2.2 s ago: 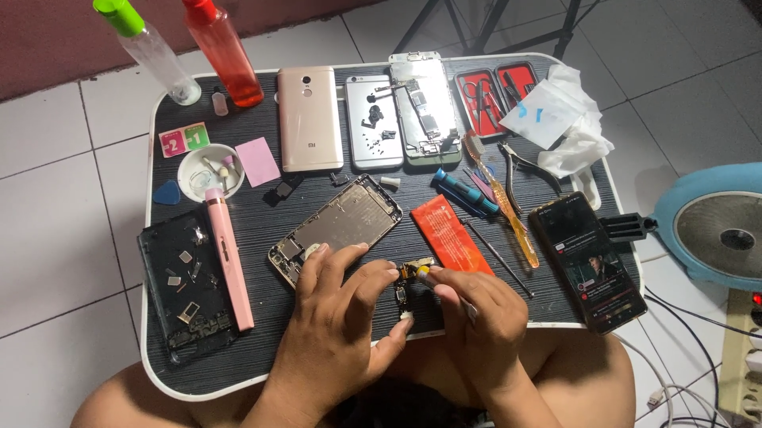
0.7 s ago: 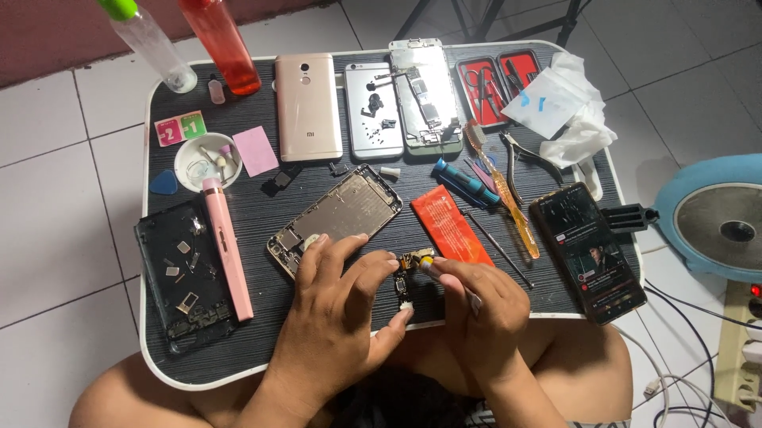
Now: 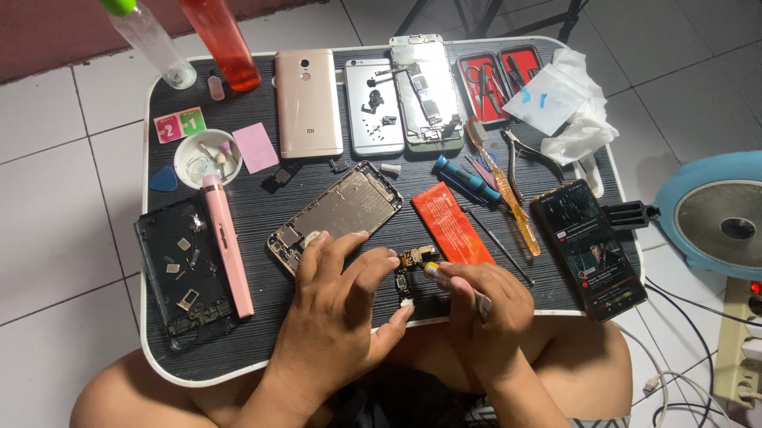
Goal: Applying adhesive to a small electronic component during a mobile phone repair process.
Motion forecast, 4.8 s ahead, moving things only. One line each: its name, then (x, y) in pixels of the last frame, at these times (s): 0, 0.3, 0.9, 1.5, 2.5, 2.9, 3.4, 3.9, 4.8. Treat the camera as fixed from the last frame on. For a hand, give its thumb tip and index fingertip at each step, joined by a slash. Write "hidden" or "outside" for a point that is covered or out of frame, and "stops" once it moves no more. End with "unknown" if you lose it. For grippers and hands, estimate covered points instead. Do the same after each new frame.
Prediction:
small glue tube with yellow collar: (457, 288) (458, 288) (453, 287) (455, 288) (461, 287) (460, 287) (463, 285) (462, 284) (463, 249)
right hand: (452, 273)/(447, 271) (451, 275)/(445, 271) (440, 275)/(440, 271) (444, 275)/(442, 273) (459, 273)/(452, 271) (456, 274)/(451, 269) (459, 270)/(456, 268) (459, 270)/(454, 268) (468, 227)/(455, 243)

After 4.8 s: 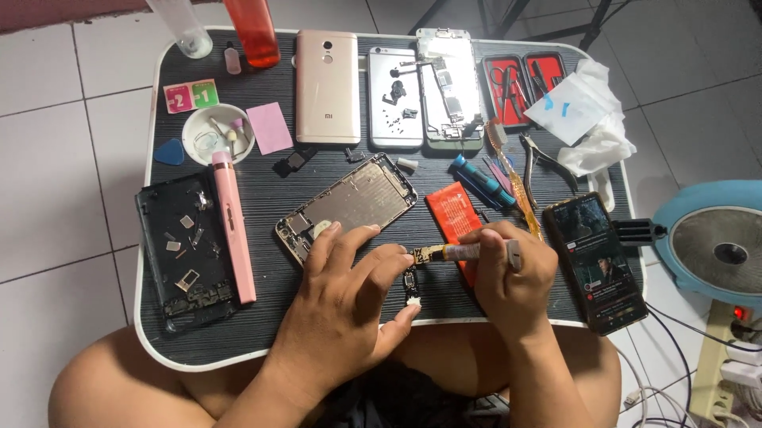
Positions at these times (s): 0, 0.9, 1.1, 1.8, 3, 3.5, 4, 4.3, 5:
small glue tube with yellow collar: (474, 251) (476, 249) (473, 248) (470, 246) (476, 250) (467, 248) (476, 250) (477, 249) (490, 275)
right hand: (483, 230)/(465, 244) (482, 227)/(464, 239) (479, 227)/(463, 239) (472, 228)/(458, 236) (480, 228)/(464, 242) (469, 232)/(458, 238) (481, 229)/(467, 242) (483, 227)/(465, 241) (492, 262)/(479, 261)

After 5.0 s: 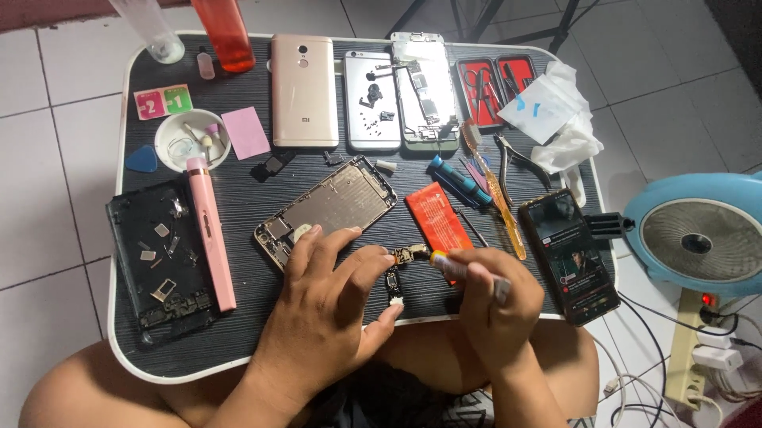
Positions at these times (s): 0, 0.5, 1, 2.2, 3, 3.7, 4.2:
small glue tube with yellow collar: (467, 275) (456, 281) (453, 282) (458, 274) (460, 272) (464, 271) (469, 273)
right hand: (469, 262)/(456, 261) (459, 272)/(452, 269) (454, 274)/(449, 270) (456, 263)/(451, 261) (459, 260)/(454, 258) (465, 259)/(456, 257) (471, 261)/(461, 258)

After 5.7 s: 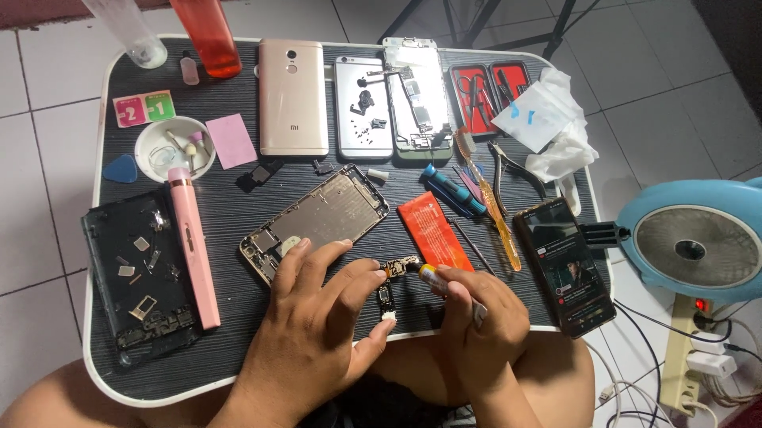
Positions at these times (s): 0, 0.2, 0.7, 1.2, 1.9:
small glue tube with yellow collar: (452, 290) (450, 290) (456, 289) (460, 288) (486, 281)
left hand: (386, 319)/(374, 272) (386, 318)/(373, 272) (387, 319)/(373, 274) (388, 318)/(375, 273) (398, 336)/(374, 282)
right hand: (448, 276)/(443, 274) (446, 277)/(442, 273) (454, 274)/(447, 272) (456, 274)/(452, 270) (513, 275)/(476, 265)

